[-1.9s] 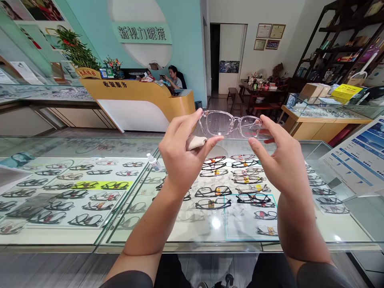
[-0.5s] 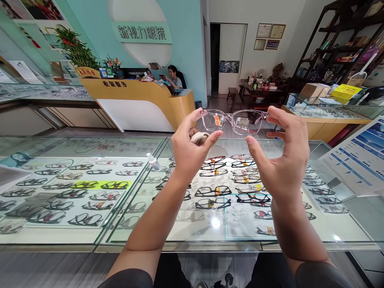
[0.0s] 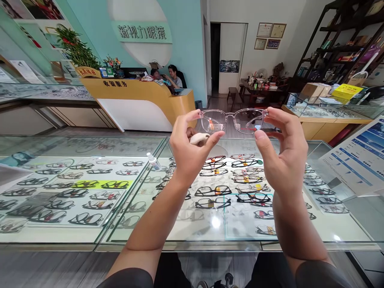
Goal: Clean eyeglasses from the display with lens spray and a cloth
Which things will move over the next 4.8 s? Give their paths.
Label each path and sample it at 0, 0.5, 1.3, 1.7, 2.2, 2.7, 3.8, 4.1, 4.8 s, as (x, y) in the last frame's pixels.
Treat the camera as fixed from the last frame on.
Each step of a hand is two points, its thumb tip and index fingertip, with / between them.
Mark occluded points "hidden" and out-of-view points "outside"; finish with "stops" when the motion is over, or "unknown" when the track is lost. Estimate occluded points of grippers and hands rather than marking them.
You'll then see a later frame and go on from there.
clear pink-framed eyeglasses: (232, 121) (230, 124) (229, 124) (234, 126) (236, 146) (222, 156) (220, 166) (222, 158) (219, 156)
beige cleaning cloth: (199, 139) (200, 143) (195, 139) (200, 140) (204, 157) (202, 167) (207, 168) (207, 166) (204, 165)
left hand: (222, 134)/(202, 114) (227, 141)/(198, 114) (221, 136)/(195, 109) (224, 137)/(204, 113) (227, 156)/(209, 133) (217, 163)/(204, 148) (223, 172)/(216, 154) (220, 166)/(213, 159) (216, 163)/(217, 163)
right hand: (258, 134)/(265, 111) (256, 128)/(256, 116) (269, 126)/(265, 117) (272, 127)/(271, 121) (271, 145)/(267, 140) (245, 155)/(242, 153) (229, 167)/(229, 169) (232, 162)/(231, 164) (232, 166)/(227, 167)

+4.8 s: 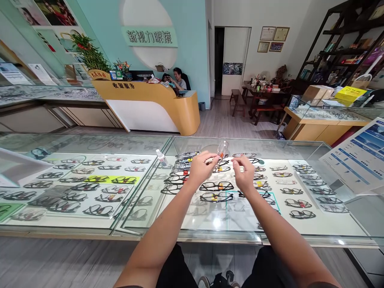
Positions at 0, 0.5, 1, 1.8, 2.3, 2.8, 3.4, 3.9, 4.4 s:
clear pink-framed eyeglasses: (222, 153) (222, 174) stops
dark thin-framed eyeglasses: (218, 157) (218, 157) (218, 157) (218, 158) (220, 155) (226, 156) stops
beige cleaning cloth: (209, 161) hidden hidden hidden (211, 161) (217, 175) stops
left hand: (219, 158)/(221, 159) (218, 178)/(220, 179) (215, 177)/(219, 178) (215, 169)/(217, 170) (218, 160)/(217, 161) (224, 160)/(222, 161) stops
right hand: (234, 161)/(230, 163) (248, 154)/(242, 157) (245, 153)/(240, 158) (241, 153)/(237, 160) (244, 154)/(244, 160) (233, 165)/(241, 161) (233, 163)/(238, 166) (233, 164)/(237, 166) (227, 164)/(228, 166)

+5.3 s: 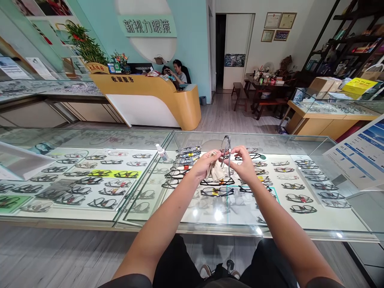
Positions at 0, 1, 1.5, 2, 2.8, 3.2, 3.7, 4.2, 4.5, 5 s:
dark thin-framed eyeglasses: (227, 154) (234, 152) (228, 148) (223, 147) (233, 150) (233, 151) (235, 149) (227, 153) (225, 154) (224, 155)
beige cleaning cloth: (216, 169) (218, 170) (214, 166) (210, 164) (218, 168) (218, 169) (220, 170) (213, 169) stops
left hand: (222, 153)/(220, 156) (226, 157)/(223, 159) (220, 151)/(217, 153) (216, 148)/(214, 150) (226, 156)/(224, 157) (226, 157)/(225, 157) (226, 156)/(228, 155) (223, 155)/(221, 154) (223, 155)/(221, 155) (222, 158)/(218, 157)
right hand: (225, 160)/(231, 155) (229, 157)/(235, 148) (237, 161)/(236, 151) (237, 160)/(237, 156) (224, 162)/(226, 158) (222, 163)/(221, 159) (227, 159)/(225, 158) (220, 167)/(218, 164) (220, 168)/(217, 164) (220, 170)/(216, 166)

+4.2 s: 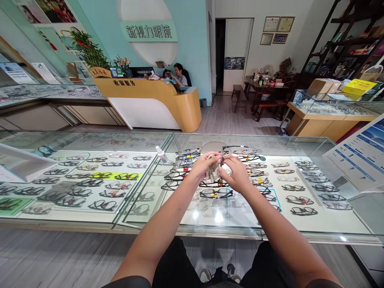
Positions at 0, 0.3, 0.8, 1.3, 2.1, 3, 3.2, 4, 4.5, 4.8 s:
dark thin-framed eyeglasses: (226, 154) (224, 156) (223, 157) (220, 161) (220, 163) (222, 163) (222, 163) (225, 161) (227, 161) (223, 164)
beige cleaning cloth: (212, 170) (211, 170) (209, 171) (205, 174) (203, 175) (204, 180) (205, 180) (207, 181) (207, 182) (199, 194)
left hand: (222, 157)/(220, 155) (222, 156)/(221, 156) (220, 159)/(217, 159) (215, 167)/(215, 166) (215, 171)/(213, 168) (214, 172)/(213, 170) (215, 172)/(213, 170) (218, 170)/(219, 170) (218, 171)/(219, 168) (214, 176)/(211, 174)
right hand: (219, 168)/(217, 166) (219, 170)/(216, 165) (218, 172)/(215, 168) (216, 178)/(212, 175) (216, 179)/(212, 175) (217, 179)/(212, 177) (218, 178)/(213, 176) (220, 175)/(215, 171) (222, 174)/(215, 171) (219, 178)/(212, 176)

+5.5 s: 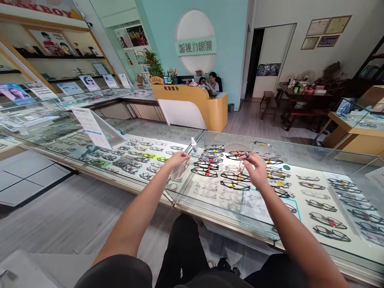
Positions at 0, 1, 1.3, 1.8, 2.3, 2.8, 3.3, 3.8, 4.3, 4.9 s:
dark thin-framed eyeglasses: (249, 157) (251, 152) (249, 152) (242, 157) (240, 159) (250, 154) (250, 155) (250, 157) stops
beige cleaning cloth: (179, 169) (181, 166) (181, 166) (181, 166) (181, 166) (181, 166) (181, 167) (180, 168) (179, 169) (203, 155)
small lens spray bottle: (194, 146) (232, 145) (227, 148) (229, 152) (232, 153) (237, 157) (201, 136) (196, 144) stops
left hand: (193, 157)/(188, 158) (236, 149)/(235, 145) (221, 136)/(228, 151) (232, 144)/(232, 158) (234, 147)/(233, 160) (242, 156)/(235, 166) (205, 138)/(205, 138) (199, 148)/(199, 146) (188, 160)/(187, 156) (201, 145)/(200, 147)
right hand: (244, 161)/(245, 167) (247, 157)/(246, 161) (244, 158)/(241, 160) (240, 161)/(236, 162) (237, 162)/(234, 165) (248, 156)/(242, 156) (248, 156)/(244, 161) (247, 158)/(246, 164) (246, 158)/(242, 162) (246, 159)/(240, 162)

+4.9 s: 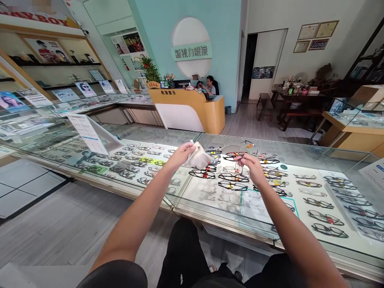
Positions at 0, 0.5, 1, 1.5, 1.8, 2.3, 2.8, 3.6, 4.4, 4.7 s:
dark thin-framed eyeglasses: (243, 158) (243, 151) (239, 151) (237, 153) (237, 153) (239, 155) (237, 156) (243, 149) stops
beige cleaning cloth: (199, 157) (237, 145) (231, 147) (232, 145) (233, 147) (234, 146) (232, 150) (235, 159) (237, 155) (235, 157)
left hand: (197, 147)/(197, 150) (235, 142)/(235, 145) (237, 148)/(237, 150) (238, 151)/(239, 151) (237, 150)/(238, 153) (235, 150)/(237, 154) (236, 147)/(238, 153) (242, 154)/(243, 166) (246, 159)/(247, 158) (242, 152)/(244, 156)
right hand: (241, 160)/(236, 162) (243, 155)/(237, 159) (240, 158)/(234, 162) (238, 159)/(234, 165) (237, 160)/(234, 166) (241, 158)/(236, 164) (238, 159)/(235, 167) (246, 151)/(238, 154) (246, 151)/(238, 152) (243, 152)/(235, 155)

